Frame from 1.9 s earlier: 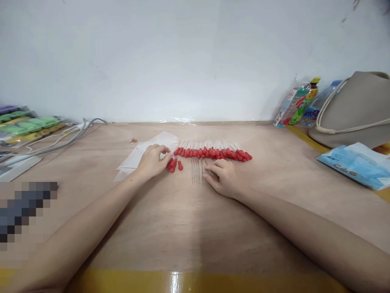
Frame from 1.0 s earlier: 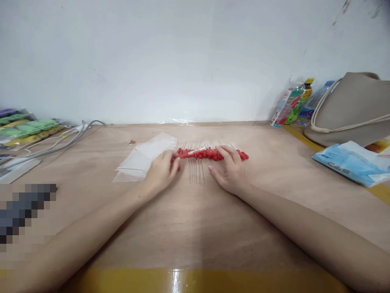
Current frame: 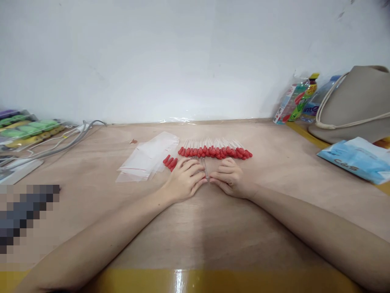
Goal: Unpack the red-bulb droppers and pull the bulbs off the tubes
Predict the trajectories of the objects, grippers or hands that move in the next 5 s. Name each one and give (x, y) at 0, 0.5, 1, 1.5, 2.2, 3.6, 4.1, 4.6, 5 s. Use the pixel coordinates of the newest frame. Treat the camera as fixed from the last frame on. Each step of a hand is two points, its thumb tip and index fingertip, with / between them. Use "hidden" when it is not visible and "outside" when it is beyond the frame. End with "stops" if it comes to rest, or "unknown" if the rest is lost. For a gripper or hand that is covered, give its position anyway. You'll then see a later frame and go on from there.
red rubber bulb: (202, 179) (200, 179) (182, 155) (170, 164) hidden hidden hidden hidden hidden
clear glass dropper tube: (209, 178) (207, 179) (214, 162) (209, 168) hidden hidden hidden hidden hidden
red rubber bulb: hidden (180, 151) (180, 151) (180, 151) (182, 150) (202, 176) (198, 177) (166, 148) (167, 161)
clear glass dropper tube: hidden (185, 144) (185, 144) (185, 144) (185, 143) (208, 176) (208, 176) (213, 161) (209, 169)
left hand: (205, 180)/(206, 177) (203, 181)/(203, 179) (180, 160)/(184, 158) (172, 156)/(170, 150) (187, 151)/(185, 152) (205, 176)/(206, 175) (197, 176)/(199, 176) (171, 150)/(170, 147) (173, 151)/(169, 152)
right hand: (211, 180)/(209, 179) (214, 182)/(208, 180) (223, 167)/(216, 163) (216, 166)/(211, 167) (214, 164)/(211, 165) (212, 178)/(209, 177) (219, 176)/(214, 175) (220, 165)/(214, 161) (212, 170)/(210, 167)

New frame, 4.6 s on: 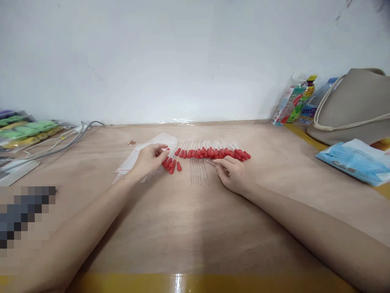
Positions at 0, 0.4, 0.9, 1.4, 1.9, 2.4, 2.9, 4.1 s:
red rubber bulb: (165, 150) (166, 162) hidden hidden hidden hidden hidden hidden
clear glass dropper tube: (211, 163) (207, 171) hidden hidden hidden hidden hidden hidden
red rubber bulb: (177, 152) (177, 152) (178, 151) (194, 174) (197, 176) (200, 179) (199, 182) (165, 161)
clear glass dropper tube: (182, 144) (182, 144) (184, 144) (211, 172) (207, 177) (206, 179) (208, 183) (210, 172)
left hand: (169, 152)/(169, 149) (171, 153)/(168, 154) (179, 148)/(173, 154) (192, 174)/(189, 176) (201, 179)/(203, 171) (202, 181)/(201, 180) (202, 182)/(199, 183) (168, 149)/(166, 152)
right hand: (219, 167)/(213, 163) (210, 172)/(209, 168) (207, 176)/(207, 166) (212, 173)/(210, 157) (209, 178)/(205, 173) (211, 183)/(207, 180) (213, 183)/(208, 181) (212, 174)/(211, 169)

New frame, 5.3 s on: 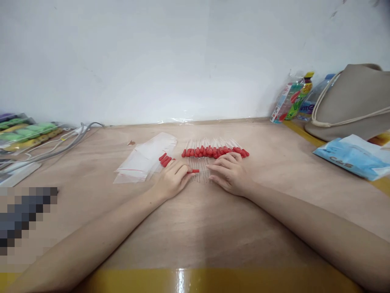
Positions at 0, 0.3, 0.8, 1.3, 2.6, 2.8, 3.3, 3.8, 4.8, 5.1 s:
red rubber bulb: (184, 153) (184, 153) (184, 153) (184, 153) (184, 152) (180, 146) (194, 171) (196, 177) (195, 183) (170, 158)
clear glass dropper tube: (188, 145) (188, 145) (188, 145) (188, 145) (187, 144) (185, 138) (207, 171) (203, 177) (204, 183) (214, 168)
left hand: (193, 174)/(190, 175) (196, 177)/(196, 171) (198, 179)/(198, 177) (196, 179)/(194, 179) (185, 150)/(178, 156) (181, 146)/(175, 151) (189, 173)/(188, 172) (197, 179)/(198, 176) (197, 185)/(194, 185) (172, 159)/(175, 161)
right hand: (210, 177)/(207, 168) (209, 174)/(208, 172) (209, 178)/(208, 178) (215, 178)/(212, 176) (208, 181)/(208, 166) (212, 172)/(212, 160) (211, 176)/(206, 166) (207, 179)/(205, 176) (211, 184)/(206, 181) (221, 169)/(216, 166)

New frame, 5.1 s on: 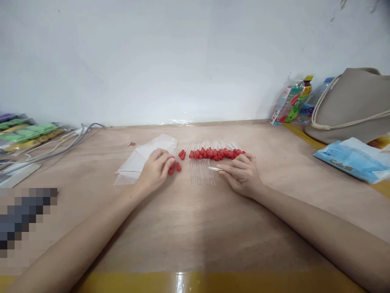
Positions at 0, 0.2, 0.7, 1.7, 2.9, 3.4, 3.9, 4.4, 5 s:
red rubber bulb: (171, 160) (163, 151) (165, 160) hidden hidden hidden hidden hidden hidden
red rubber bulb: (181, 154) (181, 154) (181, 154) (191, 171) (199, 179) (193, 177) (161, 145) (161, 159) hidden
clear glass dropper tube: (186, 146) (186, 146) (186, 146) (207, 169) (205, 178) (206, 177) (216, 161) (215, 170) hidden
left hand: (173, 160)/(176, 163) (162, 152)/(164, 150) (168, 150)/(165, 150) (189, 171)/(186, 172) (201, 180)/(203, 178) (191, 177)/(194, 176) (163, 149)/(165, 143) (163, 155)/(159, 154) (183, 153)/(177, 156)
right hand: (221, 171)/(217, 168) (224, 166)/(218, 162) (214, 172)/(215, 170) (214, 173)/(215, 154) (210, 181)/(203, 178) (218, 178)/(212, 176) (225, 166)/(220, 162) (219, 168)/(217, 169) (210, 184)/(210, 169)

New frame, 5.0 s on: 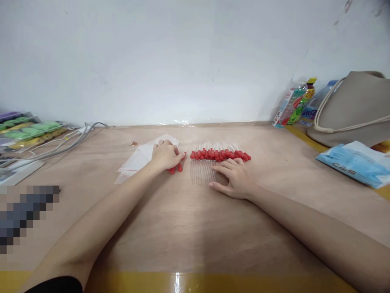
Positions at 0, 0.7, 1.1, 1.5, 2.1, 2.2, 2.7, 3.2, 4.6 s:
red rubber bulb: (183, 155) (185, 163) (195, 176) (197, 180) (198, 183) (198, 183) (173, 152) (162, 158) hidden
clear glass dropper tube: (190, 146) (198, 155) (208, 175) (207, 180) (205, 182) (206, 183) (212, 164) (213, 173) hidden
red rubber bulb: hidden hidden hidden hidden hidden hidden hidden (193, 156) (183, 165)
clear glass dropper tube: hidden hidden hidden hidden hidden hidden hidden (196, 148) (199, 158)
left hand: (185, 154)/(178, 157) (183, 165)/(180, 166) (193, 178)/(189, 178) (201, 183)/(204, 174) (200, 183)/(201, 183) (200, 184)/(201, 184) (172, 157)/(177, 152) (164, 152)/(159, 151) (182, 166)/(180, 168)
right hand: (211, 185)/(212, 170) (217, 173)/(216, 165) (213, 179)/(209, 169) (209, 179)/(207, 179) (211, 183)/(208, 183) (212, 184)/(208, 184) (220, 170)/(212, 165) (212, 176)/(209, 169) (210, 181)/(206, 160)

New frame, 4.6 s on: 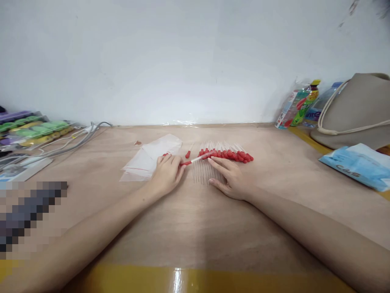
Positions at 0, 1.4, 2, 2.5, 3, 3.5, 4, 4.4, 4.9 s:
red rubber bulb: (186, 164) (201, 180) (198, 183) (171, 150) (169, 158) hidden hidden hidden hidden
clear glass dropper tube: (202, 157) (207, 180) (206, 182) (213, 163) (215, 173) hidden hidden hidden hidden
red rubber bulb: (188, 155) (188, 155) (188, 155) (188, 155) (188, 155) (186, 152) (185, 155) (198, 176) (203, 176)
clear glass dropper tube: (193, 146) (193, 146) (193, 146) (193, 146) (193, 146) (192, 144) (197, 146) (211, 175) (209, 176)
left hand: (185, 165)/(183, 167) (203, 183)/(206, 179) (198, 184)/(201, 182) (170, 155)/(175, 150) (172, 157)/(169, 158) (186, 154)/(180, 155) (184, 157)/(180, 158) (196, 178)/(195, 177) (205, 180)/(208, 175)
right hand: (212, 181)/(209, 159) (211, 183)/(202, 177) (213, 185)/(205, 180) (220, 171)/(213, 162) (216, 174)/(212, 170) (210, 186)/(206, 169) (215, 174)/(213, 156) (212, 180)/(205, 167) (212, 180)/(203, 173)

